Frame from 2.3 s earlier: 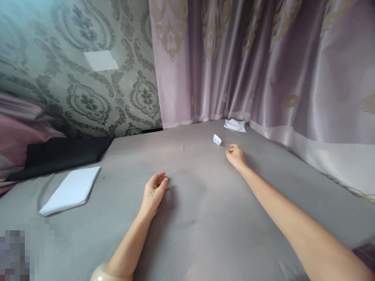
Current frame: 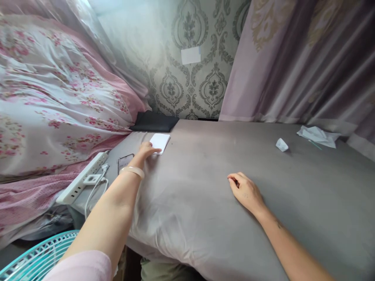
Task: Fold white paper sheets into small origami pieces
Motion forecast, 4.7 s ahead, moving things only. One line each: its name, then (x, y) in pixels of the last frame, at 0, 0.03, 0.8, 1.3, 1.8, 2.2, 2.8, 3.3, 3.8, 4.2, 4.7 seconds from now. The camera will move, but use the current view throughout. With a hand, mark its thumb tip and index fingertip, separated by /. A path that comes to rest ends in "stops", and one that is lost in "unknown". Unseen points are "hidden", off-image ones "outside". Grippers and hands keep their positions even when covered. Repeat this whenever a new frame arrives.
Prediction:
white paper sheet: (160, 142) (160, 142) (161, 143) (162, 142) (161, 139) (161, 139) (166, 129) (231, 166) (231, 167) (232, 167) (231, 172)
left hand: (160, 150)/(153, 148) (160, 150)/(153, 147) (156, 150)/(154, 149) (156, 149)/(154, 147) (156, 149)/(155, 147) (154, 148)/(154, 147) (164, 138)/(163, 140) (223, 174)/(223, 174) (211, 175)/(226, 169) (223, 180)/(228, 175) (226, 186)/(224, 166)
right hand: (231, 179)/(228, 180) (231, 179)/(228, 180) (232, 179)/(229, 179) (230, 179)/(227, 179) (230, 180)/(229, 177) (229, 180)/(227, 180) (230, 180)/(226, 179) (244, 176)/(231, 169) (249, 181)/(234, 173) (247, 180)/(235, 178) (248, 185)/(234, 181)

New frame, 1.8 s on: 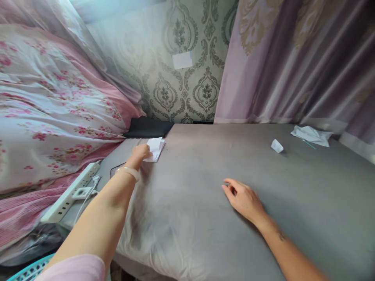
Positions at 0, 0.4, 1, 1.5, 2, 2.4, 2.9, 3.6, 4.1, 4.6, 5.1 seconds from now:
white paper sheet: (155, 146) (154, 146) (163, 136) (231, 173) (231, 172) (231, 173) (231, 177) (232, 173) (228, 173) stops
left hand: (150, 156)/(150, 154) (148, 155)/(149, 154) (157, 146)/(157, 147) (220, 180)/(220, 181) (207, 182)/(223, 175) (220, 187)/(224, 182) (222, 193)/(220, 172) (217, 176)/(215, 182) stops
right hand: (227, 187)/(225, 184) (225, 186)/(224, 186) (227, 187)/(222, 186) (241, 182)/(227, 175) (246, 187)/(231, 179) (243, 186)/(232, 184) (245, 191)/(231, 187) (240, 178)/(243, 189) (240, 178)/(243, 186) stops

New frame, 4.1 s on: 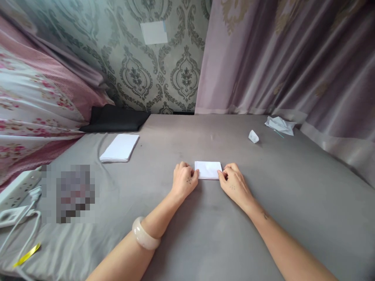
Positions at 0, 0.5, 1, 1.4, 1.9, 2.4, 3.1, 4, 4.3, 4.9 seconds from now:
left hand: (197, 171)/(195, 178) (197, 171)/(194, 178) (197, 171)/(194, 178) (197, 171)/(194, 178) (200, 173)/(206, 171) (198, 175)/(205, 169) (196, 176)/(204, 172) (188, 170)/(197, 163) (195, 178)/(208, 166) (200, 175)/(210, 170)
right hand: (220, 171)/(223, 179) (221, 171)/(223, 179) (220, 171)/(223, 178) (220, 171)/(222, 178) (216, 174)/(207, 172) (207, 190)/(202, 175) (220, 189)/(214, 179) (216, 173)/(217, 172) (220, 169)/(222, 172) (220, 171)/(211, 165)

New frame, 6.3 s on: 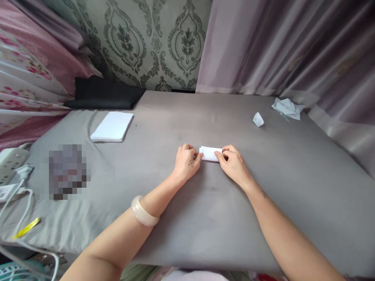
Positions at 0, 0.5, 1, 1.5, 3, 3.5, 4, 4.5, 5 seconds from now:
right hand: (216, 152)/(222, 163) (216, 152)/(219, 160) (216, 152)/(220, 160) (216, 152)/(221, 160) (207, 166)/(204, 155) (205, 171)/(199, 160) (205, 175)/(201, 158) (213, 173)/(213, 159) (216, 160)/(215, 146)

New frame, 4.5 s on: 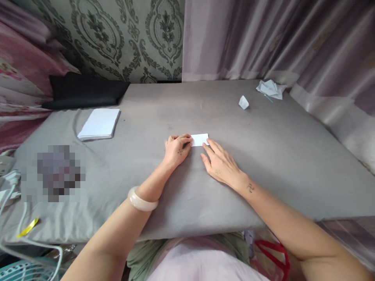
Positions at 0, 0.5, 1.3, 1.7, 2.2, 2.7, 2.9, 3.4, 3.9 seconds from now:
white paper sheet: (199, 140) (199, 139) (201, 140) (196, 132) (191, 137) stops
left hand: (190, 143)/(195, 142) (194, 145)/(190, 140) (191, 143)/(197, 142) (187, 141)/(195, 137) (181, 144)/(187, 139) (186, 145)/(189, 145) (186, 143)/(189, 145) (187, 141)/(187, 144) (186, 141)/(185, 144)
right hand: (203, 155)/(203, 144) (206, 143)/(204, 131) (205, 141)/(195, 136) (204, 141)/(195, 142) (200, 148)/(192, 147) (199, 143)/(196, 143) (200, 141)/(197, 143) (200, 139)/(201, 143) (202, 139)/(201, 144)

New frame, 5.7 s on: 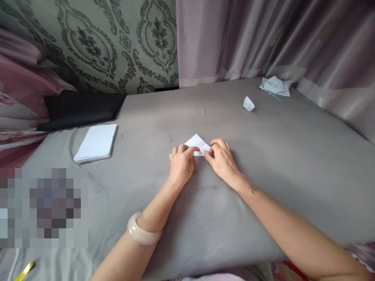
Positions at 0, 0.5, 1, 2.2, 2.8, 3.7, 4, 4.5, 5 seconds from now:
white paper sheet: (197, 144) (197, 145) (196, 146) (195, 152) (197, 150) stops
left hand: (189, 155)/(199, 152) (190, 155)/(201, 154) (188, 154)/(185, 143) (183, 166)/(194, 157) (195, 158)/(195, 159) (193, 154)/(193, 159) (192, 153)/(192, 157) (192, 154)/(192, 157) (190, 152)/(191, 150)
right hand: (206, 152)/(207, 156) (214, 154)/(203, 152) (195, 164)/(197, 152) (211, 163)/(197, 161) (214, 162)/(198, 162) (214, 162)/(199, 164) (215, 163)/(199, 164) (216, 162)/(197, 162) (213, 162)/(197, 162)

